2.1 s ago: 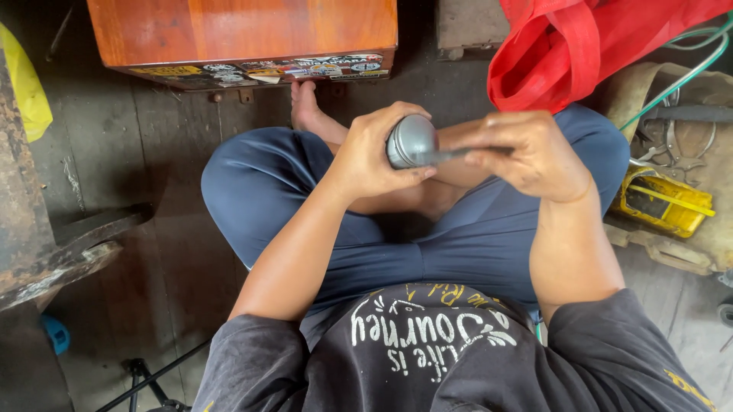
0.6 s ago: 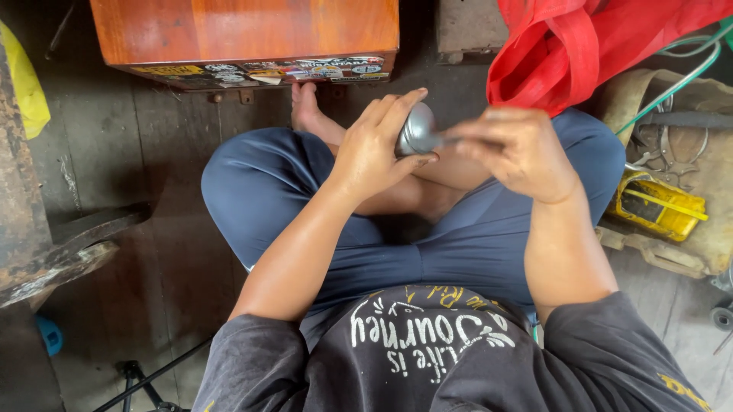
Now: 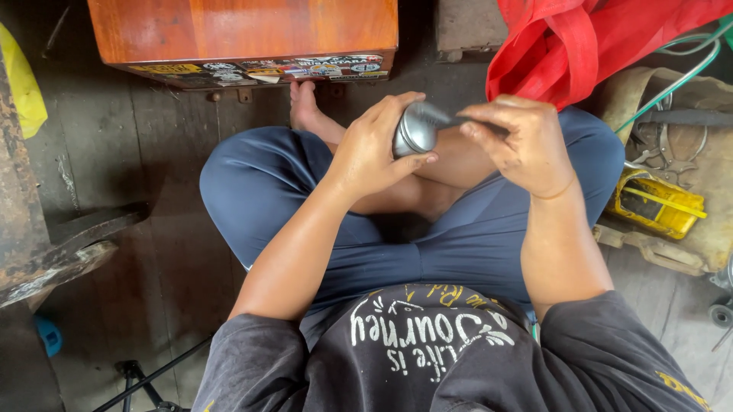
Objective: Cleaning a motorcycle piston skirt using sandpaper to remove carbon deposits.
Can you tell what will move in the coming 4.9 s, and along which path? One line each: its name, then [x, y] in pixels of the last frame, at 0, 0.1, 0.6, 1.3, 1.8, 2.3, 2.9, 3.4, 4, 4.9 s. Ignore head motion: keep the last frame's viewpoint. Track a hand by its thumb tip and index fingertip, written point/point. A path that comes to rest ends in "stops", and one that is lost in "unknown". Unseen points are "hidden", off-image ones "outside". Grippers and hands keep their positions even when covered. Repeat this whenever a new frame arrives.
small dark-handled brush: [464, 120] [462, 142] [467, 124] [470, 117] [461, 148] [463, 126] [463, 118] [464, 113] [459, 125] [465, 133]
left hand: [437, 157]/[422, 98] [437, 157]/[423, 100] [434, 159]/[421, 103] [436, 164]/[422, 100] [439, 165]/[426, 100] [440, 161]/[428, 102] [434, 170]/[422, 114] [434, 167]/[417, 110] [434, 170]/[418, 118] [427, 160]/[417, 107]

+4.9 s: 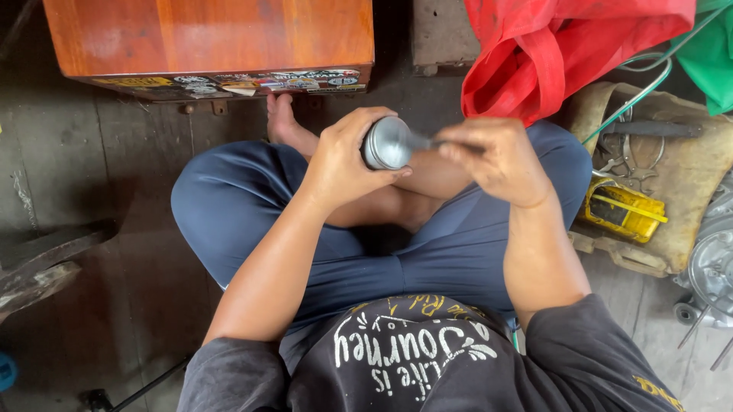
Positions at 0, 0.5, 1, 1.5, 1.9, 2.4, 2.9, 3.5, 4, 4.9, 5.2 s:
small dark-handled brush: [441, 144] [433, 160] [444, 126] [438, 149] [435, 137] [432, 146] [423, 151] [427, 123] [431, 126] [427, 138] [435, 137]
right hand: [441, 159]/[434, 152] [435, 152]/[432, 148] [446, 145]/[441, 142] [439, 152]/[436, 147] [432, 148]/[430, 143] [431, 146]/[426, 143] [429, 146]/[425, 140] [429, 137]/[425, 133] [435, 140]/[432, 138] [428, 144]/[424, 140] [439, 146]/[435, 143]

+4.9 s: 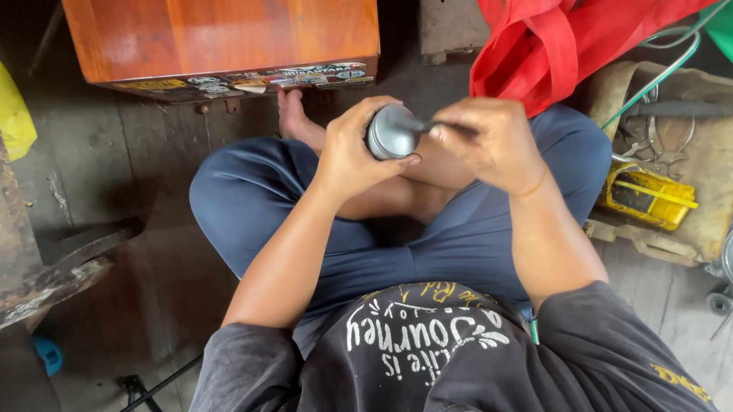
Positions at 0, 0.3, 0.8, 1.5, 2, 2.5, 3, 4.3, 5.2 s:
silver metal piston: [392, 132] [391, 129] [392, 132] [393, 136] [390, 121] [388, 115] [396, 129] [396, 135] [391, 128]
small dark-handled brush: [438, 127] [446, 126] [447, 137] [446, 151] [436, 137] [436, 131] [439, 123] [432, 141] [447, 119]
left hand: [417, 159]/[398, 108] [415, 157]/[398, 105] [420, 168]/[407, 112] [418, 172]/[409, 116] [411, 148]/[392, 95] [409, 138]/[385, 89] [413, 154]/[399, 103] [417, 160]/[403, 110] [416, 159]/[397, 107]
right hand: [438, 134]/[435, 129] [450, 135]/[446, 132] [450, 138]/[445, 138] [447, 145]/[443, 147] [438, 137]/[434, 134] [436, 136]/[435, 134] [439, 131]/[441, 127] [433, 143]/[433, 140] [444, 137]/[445, 134]

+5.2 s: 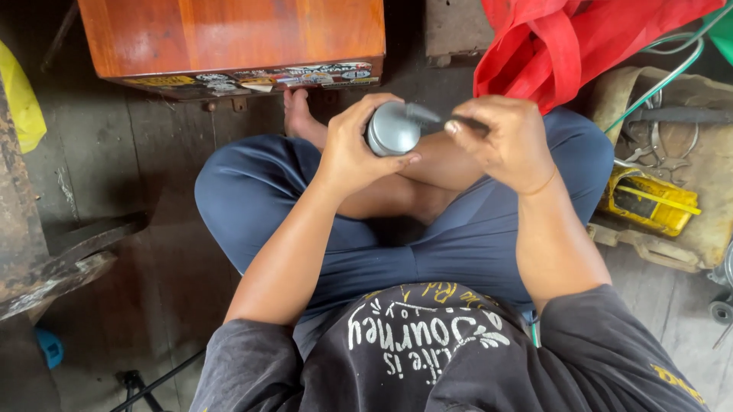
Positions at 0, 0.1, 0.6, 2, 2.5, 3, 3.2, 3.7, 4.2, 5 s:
silver metal piston: [392, 129] [388, 131] [387, 132] [401, 145] [398, 137] [394, 132] [389, 131] stops
small dark-handled brush: [448, 120] [430, 154] [432, 152] [440, 120] [443, 118] [445, 115] [440, 121] [447, 118] [450, 123] [442, 114]
left hand: [417, 159]/[398, 108] [414, 158]/[396, 107] [414, 160]/[395, 108] [420, 174]/[408, 120] [421, 166]/[407, 115] [415, 163]/[402, 110] [412, 162]/[400, 110] [410, 152]/[396, 100] [414, 159]/[399, 105] [413, 150]/[389, 91]
right hand: [444, 138]/[445, 135] [435, 148]/[436, 149] [437, 145]/[437, 147] [441, 135]/[444, 132] [444, 135]/[446, 132] [444, 134]/[445, 128] [442, 135]/[444, 132] [446, 133]/[446, 130] [447, 137]/[446, 135] [445, 120]/[437, 114]

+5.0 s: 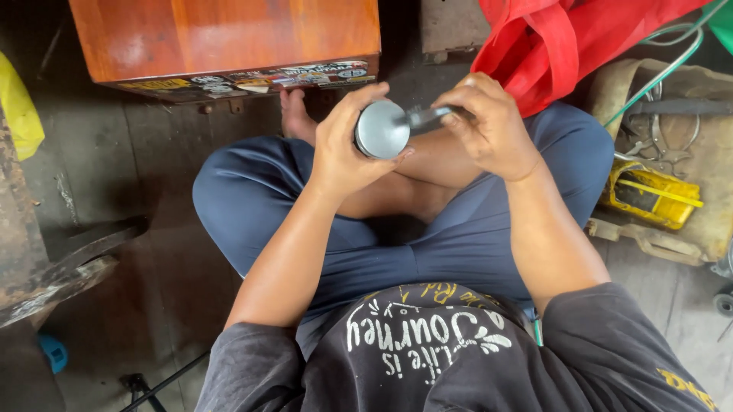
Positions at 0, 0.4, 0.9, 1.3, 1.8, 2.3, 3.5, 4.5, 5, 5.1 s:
small dark-handled brush: [438, 114] [423, 147] [436, 146] [425, 107] [404, 159] [397, 156] [394, 159] [398, 158] [403, 160] [410, 139]
left hand: [409, 151]/[384, 92] [404, 155]/[388, 104] [412, 171]/[398, 110] [370, 125]/[398, 96] [372, 111]/[380, 93] [364, 106]/[379, 94] [361, 103]/[374, 91] [342, 99]/[363, 87] [347, 100]/[379, 97] [348, 101]/[381, 98]
right hand: [441, 120]/[433, 114] [433, 127]/[436, 132] [436, 124]/[441, 130] [434, 102]/[441, 109] [411, 136]/[430, 131] [404, 133]/[425, 130] [404, 137]/[426, 143] [407, 142]/[422, 141] [407, 144]/[423, 141] [411, 136]/[427, 135]

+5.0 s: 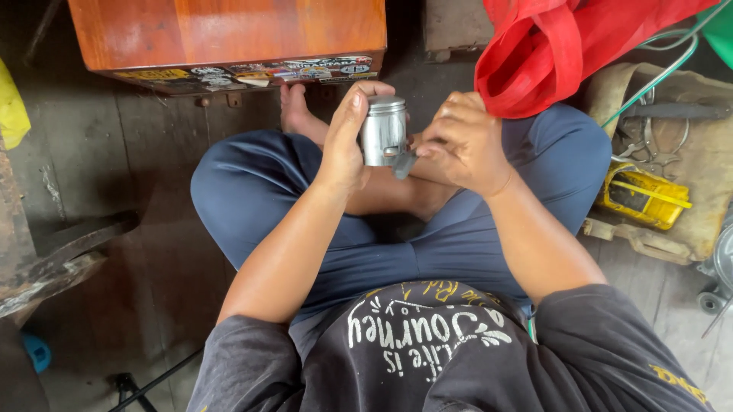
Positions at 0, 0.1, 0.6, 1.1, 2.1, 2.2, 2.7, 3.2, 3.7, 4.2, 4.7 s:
small dark-handled brush: [410, 158] [418, 137] [415, 150] [412, 145] [404, 150] [424, 109] [424, 109] [421, 110] [420, 112] [421, 114] [416, 127]
left hand: [357, 95]/[389, 93] [358, 96]/[391, 95] [378, 102]/[410, 107] [384, 104]/[395, 93] [400, 110]/[390, 90] [396, 109]/[387, 90] [392, 107]/[386, 87] [380, 100]/[384, 87] [371, 98]/[394, 91] [377, 106]/[389, 89] [384, 112]/[394, 93]
right hand: [415, 142]/[431, 140] [419, 134]/[434, 133] [423, 137]/[440, 135] [417, 133]/[434, 130] [415, 126]/[438, 133] [420, 114]/[442, 119] [419, 114]/[438, 119] [416, 116]/[439, 124] [419, 116]/[443, 128] [419, 117]/[443, 127] [416, 127]/[437, 137]

